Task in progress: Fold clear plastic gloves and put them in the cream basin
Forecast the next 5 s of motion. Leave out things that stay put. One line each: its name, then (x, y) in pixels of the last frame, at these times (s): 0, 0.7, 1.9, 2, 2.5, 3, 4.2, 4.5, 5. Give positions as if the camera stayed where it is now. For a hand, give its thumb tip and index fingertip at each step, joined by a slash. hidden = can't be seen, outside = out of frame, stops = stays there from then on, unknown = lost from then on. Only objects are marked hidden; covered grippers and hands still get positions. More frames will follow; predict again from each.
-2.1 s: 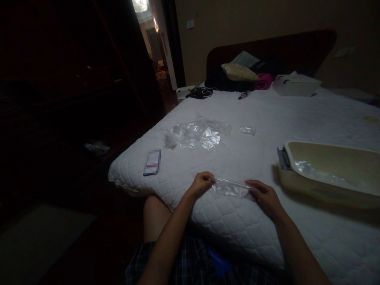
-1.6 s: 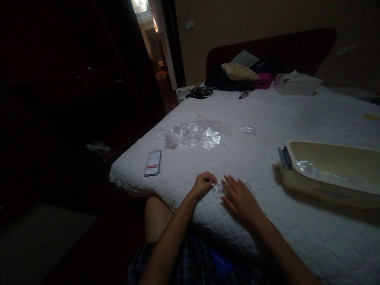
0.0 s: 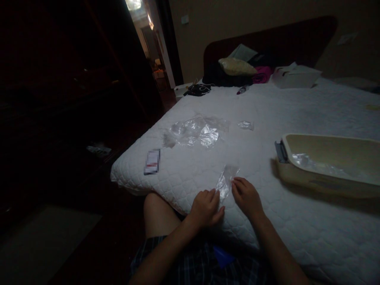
left hand: (223, 209)/(221, 194) (221, 186)/(225, 182) (220, 182)/(222, 182) (220, 180)/(222, 183) (222, 180)/(221, 185) (222, 178)/(221, 183) (221, 180)/(222, 177) (223, 186)/(226, 182) (225, 186)/(227, 184)
right hand: (233, 185)/(230, 183) (237, 188)/(230, 182) (228, 190)/(229, 181) (227, 191)/(230, 180) (233, 183)/(233, 180) (233, 182)/(236, 181) (233, 190)/(226, 185) (231, 189)/(227, 181) (237, 184)/(235, 182)

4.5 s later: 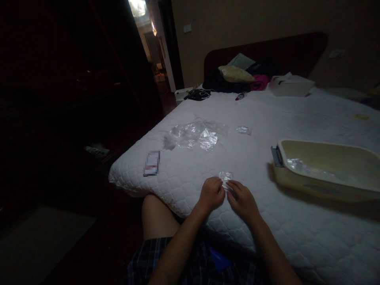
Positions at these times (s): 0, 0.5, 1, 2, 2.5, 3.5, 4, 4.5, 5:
clear plastic glove: (226, 180) (229, 185) (233, 187) (332, 164) (340, 179) (325, 182) hidden hidden hidden
left hand: (221, 189)/(225, 185) (224, 188)/(226, 187) (234, 184)/(228, 185) (231, 186)/(229, 188) (233, 184)/(230, 188) (231, 184)/(229, 188) (230, 184)/(229, 188) (205, 178)/(207, 180) (197, 167)/(196, 163)
right hand: (229, 192)/(225, 183) (235, 186)/(234, 185) (237, 185)/(237, 180) (341, 161)/(345, 162) (351, 178)/(348, 176) (339, 184)/(338, 182) (278, 155)/(278, 158) (222, 175)/(222, 167) (217, 165)/(218, 159)

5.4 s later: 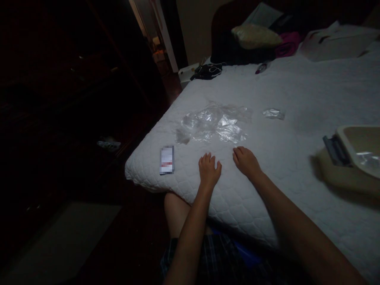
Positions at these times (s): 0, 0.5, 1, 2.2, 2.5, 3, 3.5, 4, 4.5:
clear plastic glove: (232, 131) (234, 153) (247, 167) (241, 183) (249, 182) (255, 172) (252, 175) (245, 172) (247, 170)
left hand: (218, 162)/(216, 157) (220, 164)/(218, 157) (237, 169)/(235, 169) (220, 163)/(230, 173) (244, 176)/(235, 170) (229, 168)/(226, 162) (223, 167)/(221, 159) (224, 168)/(220, 158) (225, 167)/(223, 162)
right hand: (234, 154)/(233, 149) (244, 166)/(244, 168) (268, 158)/(271, 161) (238, 176)/(238, 170) (248, 167)/(248, 168) (267, 161)/(265, 163) (283, 161)/(274, 162) (259, 176)/(268, 178) (240, 176)/(244, 173)

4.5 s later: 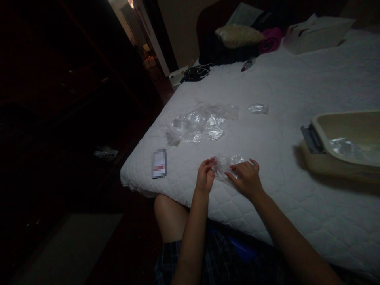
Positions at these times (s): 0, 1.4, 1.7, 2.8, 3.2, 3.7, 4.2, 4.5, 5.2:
clear plastic glove: (229, 167) (244, 197) (247, 200) (235, 190) (239, 183) (246, 176) (245, 177) (245, 171) (242, 172)
left hand: (212, 166)/(211, 161) (218, 186)/(217, 189) (214, 178)/(233, 199) (213, 178)/(213, 182) (213, 189)/(226, 190) (221, 167)/(223, 170) (219, 156)/(222, 163) (220, 167)/(218, 167) (213, 175)/(213, 169)
right hand: (227, 173)/(231, 170) (285, 155)/(293, 147) (277, 158)/(284, 148) (251, 175)/(248, 168) (259, 167)/(259, 171) (254, 147)/(255, 153) (255, 157)/(255, 153) (256, 155)/(255, 154) (257, 151)/(255, 148)

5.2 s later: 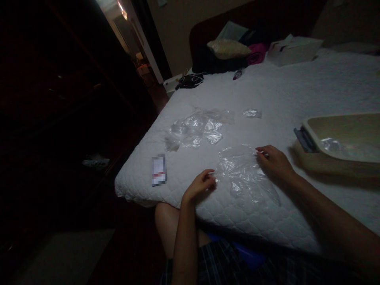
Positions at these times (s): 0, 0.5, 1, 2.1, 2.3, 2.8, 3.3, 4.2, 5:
left hand: (216, 178)/(215, 172) (209, 176)/(215, 171) (215, 178)/(219, 173) (219, 171)/(220, 167) (220, 172)/(220, 167) (223, 171)/(223, 167) (225, 177)/(226, 172) (223, 178)/(228, 171) (223, 178)/(229, 170)
right hand: (256, 153)/(254, 150) (219, 191)/(218, 191) (225, 180)/(220, 177) (229, 167)/(227, 167) (229, 169)/(226, 169) (229, 168)/(228, 171) (235, 164)/(232, 162) (235, 158)/(234, 157) (233, 162)/(229, 158)

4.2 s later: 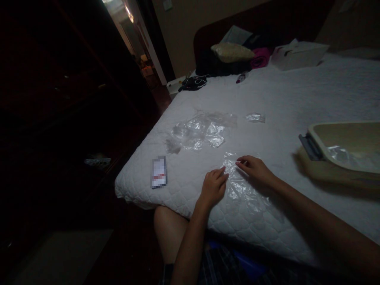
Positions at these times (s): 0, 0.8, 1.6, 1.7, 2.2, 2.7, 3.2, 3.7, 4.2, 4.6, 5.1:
clear plastic glove: (246, 187) (245, 187) (244, 185) (244, 186) (243, 184) (245, 184) (247, 173) (250, 176) (249, 174) (248, 173) (242, 173)
right hand: (238, 163)/(237, 162) (236, 167)/(231, 162) (238, 166)/(234, 167) (238, 167)/(234, 167) (237, 167)/(234, 167) (238, 168)/(236, 171) (237, 190)/(229, 189) (238, 203)/(232, 203) (238, 192)/(229, 187) (239, 183)/(233, 176) (242, 171)/(239, 164)

